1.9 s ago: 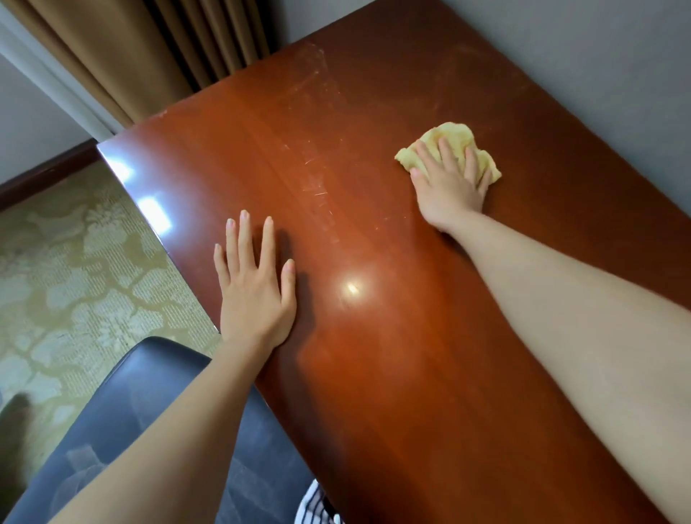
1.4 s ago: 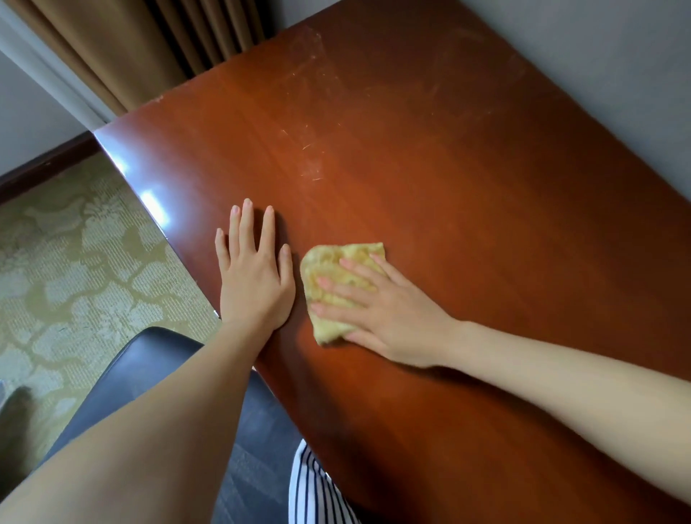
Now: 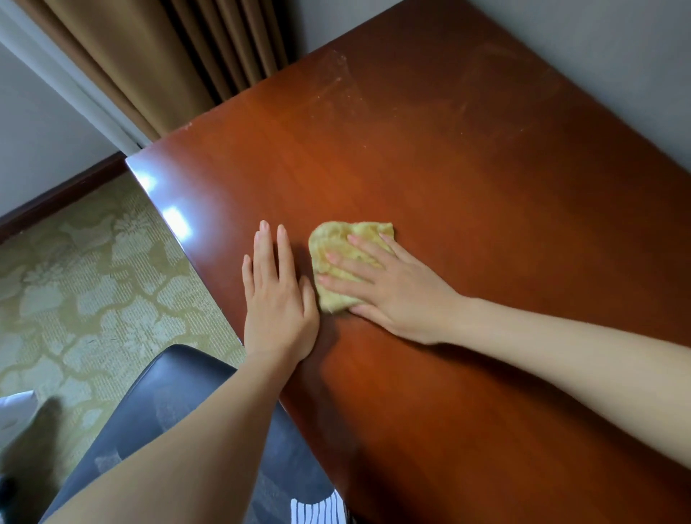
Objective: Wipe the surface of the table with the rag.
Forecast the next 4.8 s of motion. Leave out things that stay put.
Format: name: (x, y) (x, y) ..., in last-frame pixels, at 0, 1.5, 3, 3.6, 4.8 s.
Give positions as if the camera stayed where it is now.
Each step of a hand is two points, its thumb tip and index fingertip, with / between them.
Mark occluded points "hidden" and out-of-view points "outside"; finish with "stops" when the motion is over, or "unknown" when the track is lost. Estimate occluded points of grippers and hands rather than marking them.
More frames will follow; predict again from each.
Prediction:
yellow rag: (350, 264) (364, 328) (434, 217) (356, 359) outside
left hand: (300, 274)/(279, 225) (307, 272)/(289, 226) (308, 271)/(295, 229) (310, 345)/(299, 299) outside/(520, 463)
right hand: (356, 309)/(327, 279) (368, 379)/(340, 348) (407, 257)/(391, 226) (334, 409)/(320, 376) outside

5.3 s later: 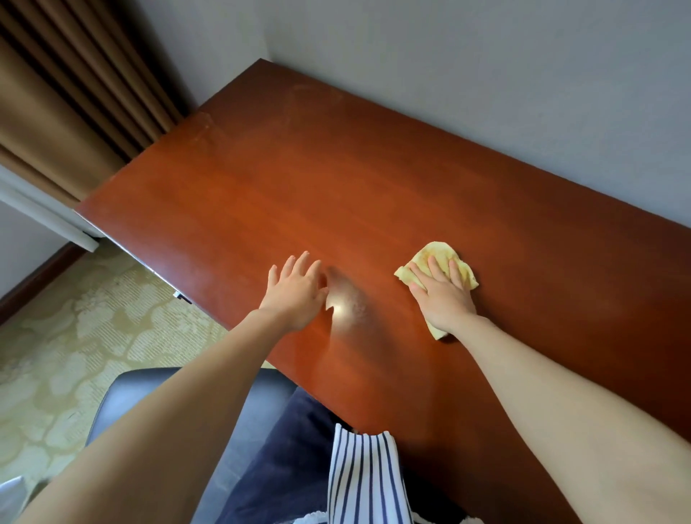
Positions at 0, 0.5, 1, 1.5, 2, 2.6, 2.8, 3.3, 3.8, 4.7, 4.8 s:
yellow rag: (437, 279) (392, 229) (330, 137) (247, 133) (288, 157) (334, 91) (301, 87) (262, 117) (312, 136) (317, 97) (303, 104)
left hand: (323, 282)/(317, 255) (305, 218)/(304, 193) (227, 140)/(233, 121) (220, 119)/(231, 104) (245, 116)/(249, 99) (242, 125)/(253, 102) (236, 124)/(253, 108) (242, 113)/(254, 103) (256, 113)/(264, 85) (255, 115)/(265, 90) (257, 118)/(265, 90)
right hand: (413, 279)/(411, 260) (369, 234)/(368, 215) (310, 143)/(319, 133) (226, 150)/(231, 143) (277, 174)/(278, 162) (313, 97)/(320, 85) (281, 98)/(284, 84) (244, 132)/(246, 118) (294, 145)/(306, 139) (297, 109)/(303, 95) (285, 116)/(291, 101)

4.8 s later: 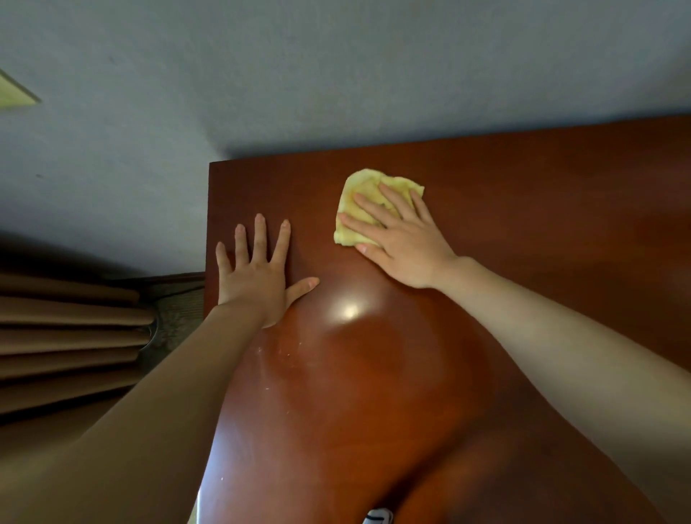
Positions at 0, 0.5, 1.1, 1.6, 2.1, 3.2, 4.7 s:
yellow rag: (375, 207) (435, 285) (470, 152) (339, 212) (275, 366) (224, 215) (368, 197)
left hand: (315, 274)/(282, 217) (317, 273)/(284, 217) (318, 274)/(282, 215) (298, 274)/(274, 220) (221, 408)/(192, 329) (227, 339)/(186, 286) (251, 356)/(207, 273)
right hand: (358, 243)/(341, 211) (429, 318)/(409, 282) (439, 175)/(430, 147) (321, 245)/(302, 214) (254, 408)/(239, 366) (219, 246)/(199, 223) (356, 222)/(345, 192)

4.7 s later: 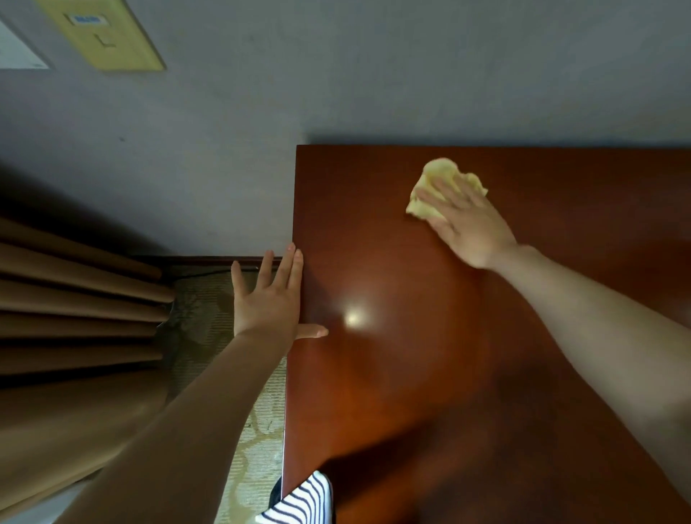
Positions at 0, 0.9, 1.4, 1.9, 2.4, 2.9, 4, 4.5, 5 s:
yellow rag: (445, 191) (332, 244) (315, 358) outside outside outside (539, 515) (427, 440) outside
left hand: (330, 325)/(296, 245) (320, 348)/(296, 265) (263, 453)/(278, 361) outside/(311, 442) outside/(305, 458) outside/(307, 462) outside/(304, 461) outside/(305, 459) outside/(306, 462)
right hand: (431, 212)/(422, 185) (314, 277)/(299, 246) (286, 394)/(282, 350) outside/(296, 522) outside outside/(497, 503) (507, 515)/(509, 464) (381, 457)/(384, 411) outside

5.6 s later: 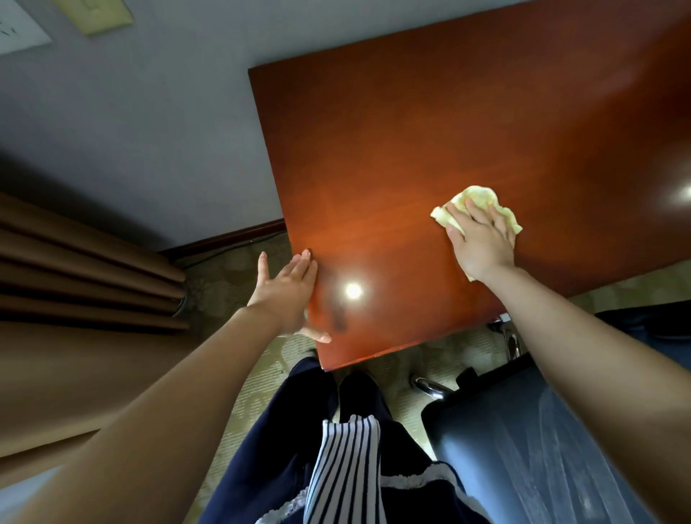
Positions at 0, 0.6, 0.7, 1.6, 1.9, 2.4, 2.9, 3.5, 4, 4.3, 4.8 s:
yellow rag: (476, 219) (340, 252) (354, 275) (444, 122) (382, 159) (419, 235) (453, 138) (365, 161) (391, 257) (360, 197) (312, 189)
left hand: (329, 337)/(313, 255) (304, 237)/(298, 192) (312, 235)/(304, 187) (359, 248)/(309, 186) (345, 252)/(310, 187) (342, 261)/(312, 186) (338, 262)/(312, 185) (334, 257)/(311, 184) (339, 269)/(307, 198) (318, 277)/(281, 213) (285, 282)/(249, 249)
right hand: (448, 223)/(446, 202) (327, 285)/(319, 263) (344, 303)/(335, 283) (418, 135)/(414, 118) (360, 185)/(349, 165) (422, 261)/(397, 247) (439, 156)/(424, 136) (351, 190)/(333, 172) (410, 283)/(381, 279) (370, 221)/(342, 214) (300, 225)/(282, 211)

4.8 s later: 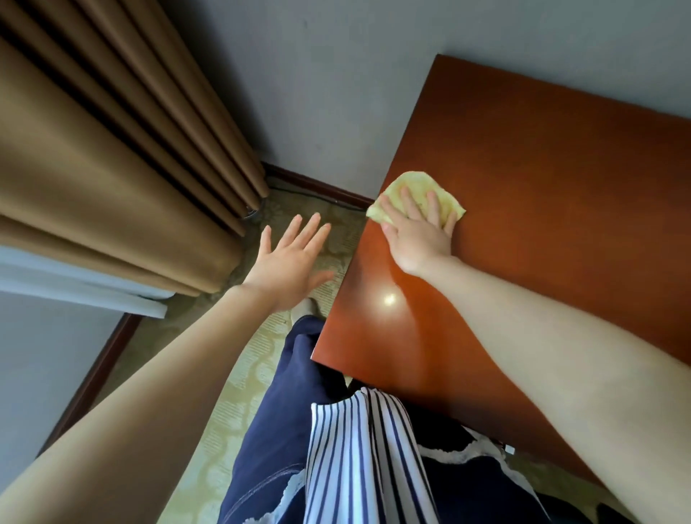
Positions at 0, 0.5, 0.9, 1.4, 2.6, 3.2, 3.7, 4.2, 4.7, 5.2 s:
yellow rag: (416, 203) (376, 344) (507, 379) (587, 272) (507, 366) (677, 413) (509, 381) (657, 478) (606, 380) (565, 356)
left hand: (334, 270)/(325, 220) (373, 277)/(371, 236) (428, 290)/(424, 235) (444, 295)/(456, 209) (470, 341)/(508, 268) (457, 365)/(505, 291) (455, 363)/(504, 290) (457, 362)/(505, 290) (460, 360)/(508, 290) (461, 307)/(509, 257)
right hand: (382, 228)/(375, 204) (373, 387)/(348, 364) (498, 420)/(471, 385) (560, 285)/(552, 252) (482, 390)/(478, 360) (627, 388)/(646, 371) (476, 394)/(482, 367) (631, 466)/(646, 446) (563, 367)/(581, 352) (543, 373)/(540, 341)

